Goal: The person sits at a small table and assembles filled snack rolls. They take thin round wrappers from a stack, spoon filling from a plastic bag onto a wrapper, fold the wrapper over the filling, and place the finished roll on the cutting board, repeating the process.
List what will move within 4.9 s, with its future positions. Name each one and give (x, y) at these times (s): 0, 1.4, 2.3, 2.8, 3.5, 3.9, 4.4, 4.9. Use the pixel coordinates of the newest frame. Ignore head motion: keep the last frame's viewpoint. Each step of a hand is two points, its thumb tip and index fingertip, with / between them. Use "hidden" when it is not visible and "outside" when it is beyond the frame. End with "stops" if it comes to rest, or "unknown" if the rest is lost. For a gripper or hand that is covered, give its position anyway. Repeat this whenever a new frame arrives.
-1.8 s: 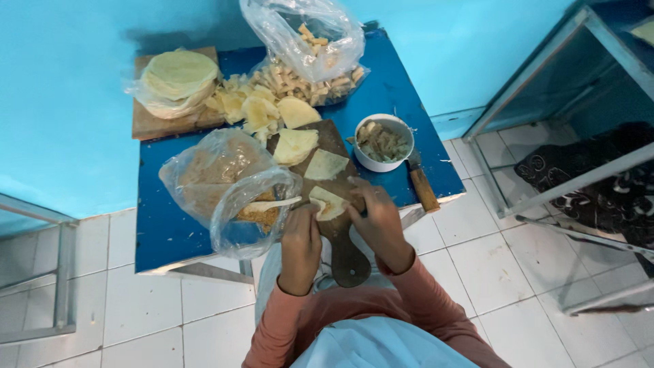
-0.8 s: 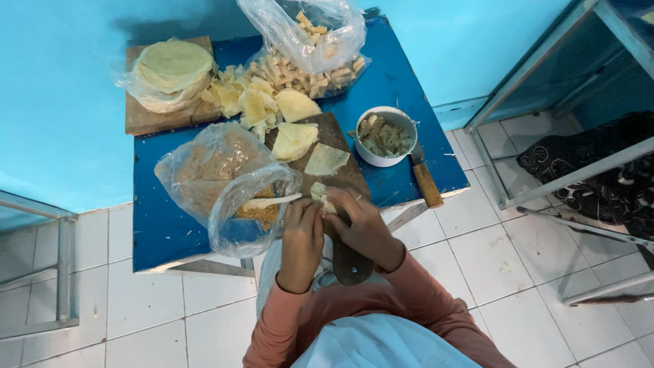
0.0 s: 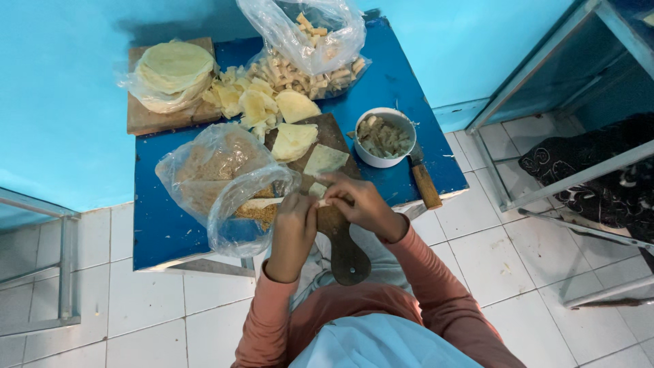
small filled pastry wrapper: (319, 193) (311, 190) (317, 189) (330, 30) hidden hidden hidden hidden
white plastic spoon: (266, 202) (266, 202) (266, 202) (266, 202) (257, 204) (273, 188) (285, 188) (344, 154)
left hand: (312, 206)/(314, 201) (308, 197)/(307, 190) (316, 193)/(306, 177) (284, 201)/(268, 186) (232, 233)/(205, 229) (244, 228)/(218, 223) (238, 229)/(206, 227) (318, 178)/(310, 169)
right hand: (329, 201)/(328, 190) (323, 194)/(311, 172) (324, 190)/(316, 161) (362, 67)/(354, 16) (291, 189)/(274, 174) (290, 178)/(291, 167) (307, 169)/(314, 158) (371, 145)/(381, 135)

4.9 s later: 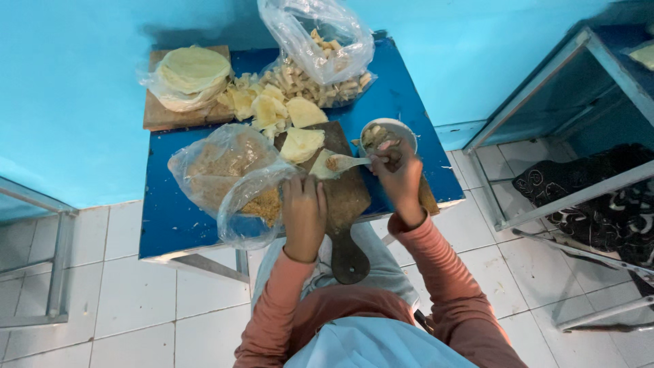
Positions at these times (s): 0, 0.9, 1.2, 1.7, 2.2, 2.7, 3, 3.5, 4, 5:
white plastic spoon: (348, 162) (308, 176) (266, 196) stops
left hand: (321, 184)/(314, 175) (316, 180)/(314, 169) (319, 182)/(300, 157) (313, 175)/(306, 168) (321, 164)/(319, 161) (323, 169)/(322, 159) (322, 171)/(324, 164) (322, 186)/(324, 172) (322, 190)/(322, 185) (322, 192)/(324, 183)
right hand: (373, 156)/(383, 148) (334, 170)/(336, 160) (299, 183)/(288, 154) (344, 170)/(339, 139) (336, 166)/(339, 137) (334, 173)/(327, 152) (333, 175)/(325, 153) (335, 178)/(326, 158) (336, 194)/(329, 172) (339, 193)/(325, 165)

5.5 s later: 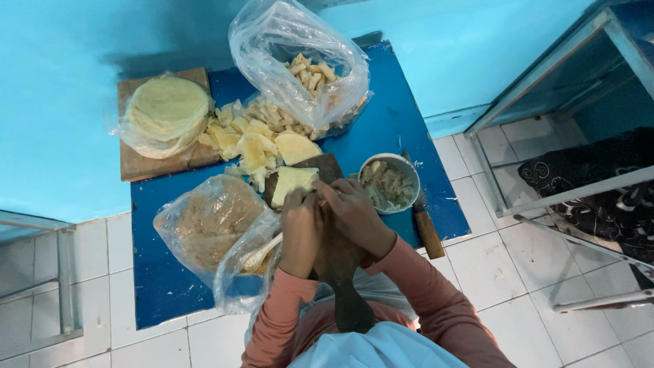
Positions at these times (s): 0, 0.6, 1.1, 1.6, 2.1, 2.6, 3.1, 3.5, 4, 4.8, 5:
small filled pastry wrapper: hidden hidden (317, 184) (320, 220) hidden hidden hidden hidden hidden hidden hidden
stack of wedge-shaped wrappers: (297, 147) (297, 147) (297, 147) (297, 147) (297, 147) (298, 145) (298, 143) (298, 142) (333, 228) (331, 265) (332, 266)
left hand: (317, 205)/(317, 197) (319, 202)/(317, 189) (282, 238)/(281, 228) (318, 232)/(298, 213) (312, 241)/(298, 225) (308, 249)/(296, 236) (313, 251)/(302, 235) (323, 251)/(315, 236) (309, 232)/(324, 210) (323, 265)/(319, 234) (325, 266)/(321, 235)
right hand: (333, 206)/(316, 183) (327, 204)/(315, 177) (323, 190)/(320, 161) (327, 230)/(321, 186) (336, 100)/(335, 58) (302, 137)/(278, 112) (298, 143)/(271, 115) (310, 142)/(280, 110) (334, 255)/(322, 240) (335, 202)/(327, 181) (339, 204)/(331, 181)

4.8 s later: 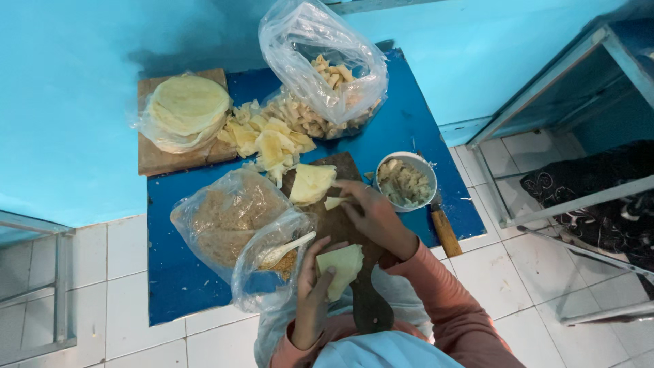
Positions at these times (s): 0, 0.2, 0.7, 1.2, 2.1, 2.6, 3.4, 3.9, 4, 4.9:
thin translucent wrapper sheet: (335, 202) (339, 204) (339, 200) (338, 196) (337, 220) (337, 220) (347, 199) stops
left hand: (333, 268)/(329, 237) (335, 270)/(331, 239) (332, 266)/(323, 238) (327, 269)/(318, 240) (326, 271)/(316, 242) (330, 271)/(320, 242) (326, 257)/(325, 226) (339, 266)/(321, 222) stops
right hand: (345, 206)/(337, 184) (348, 208)/(342, 184) (346, 211)/(339, 193) (349, 207)/(345, 191) (338, 210)/(331, 190) (337, 207)/(326, 188) (352, 272)/(351, 253) (348, 256)/(347, 236) (349, 255)/(346, 233) (356, 249)/(363, 210)

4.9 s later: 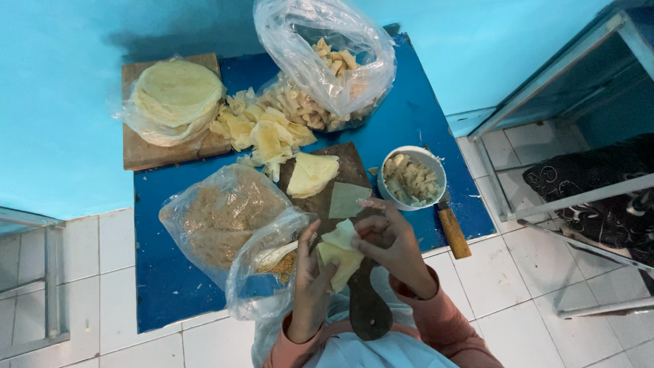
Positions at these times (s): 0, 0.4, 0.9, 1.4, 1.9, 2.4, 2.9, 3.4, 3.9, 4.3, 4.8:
stack of wedge-shaped wrappers: (339, 262) (341, 262) (341, 265) (335, 262) (334, 263) (340, 271) (338, 268) (335, 269) (339, 262) (338, 271) (341, 275)
thin translucent wrapper sheet: (342, 236) (346, 203) (350, 206) (354, 199) stops
thin translucent wrapper sheet: hidden hidden hidden hidden hidden (344, 250) (352, 210) (358, 209) stops
thin translucent wrapper sheet: hidden hidden hidden hidden hidden hidden hidden hidden hidden (345, 266) (358, 234)
left hand: (338, 261)/(317, 220) (337, 264)/(319, 225) (336, 269)/(319, 228) (326, 269)/(314, 224) (332, 280)/(315, 224) (336, 265)/(320, 228) (330, 264)/(314, 228) (321, 267)/(310, 229) (325, 262)/(318, 223) (332, 287)/(319, 231) (339, 274)/(318, 233)
right hand: (357, 245)/(364, 205) (358, 214)/(353, 203) (361, 223)/(359, 217) (345, 283)/(343, 267) (346, 270)/(341, 256) (351, 269)/(357, 226) (359, 224)/(356, 212) (372, 236)/(373, 218) (347, 286)/(341, 271) (350, 284)/(350, 265) (369, 241)/(381, 214)

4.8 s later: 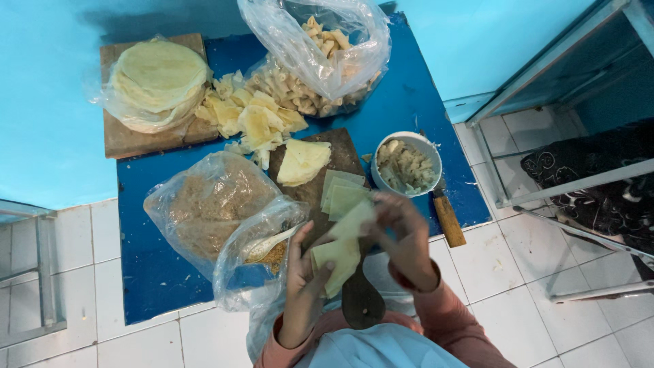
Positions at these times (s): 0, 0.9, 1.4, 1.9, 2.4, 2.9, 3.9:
stack of wedge-shaped wrappers: (335, 264) (323, 262) (326, 257) (326, 265) (326, 257) (330, 262) (321, 262)
thin translucent wrapper sheet: (353, 222) (351, 212) stops
thin translucent wrapper sheet: hidden hidden hidden (327, 254) (330, 249) (343, 244) (354, 222)
left hand: (333, 263)/(311, 221) (320, 263)/(297, 223) (315, 258)/(301, 219) (327, 275)/(306, 218) (336, 270)/(304, 218) (327, 259)/(303, 217) (313, 262)/(289, 222)
right hand: (364, 229)/(376, 201) (353, 228)/(349, 211) (333, 288)/(330, 271) (342, 263)/(338, 240) (341, 269)/(339, 248) (354, 249)/(360, 225) (368, 237)/(356, 220)

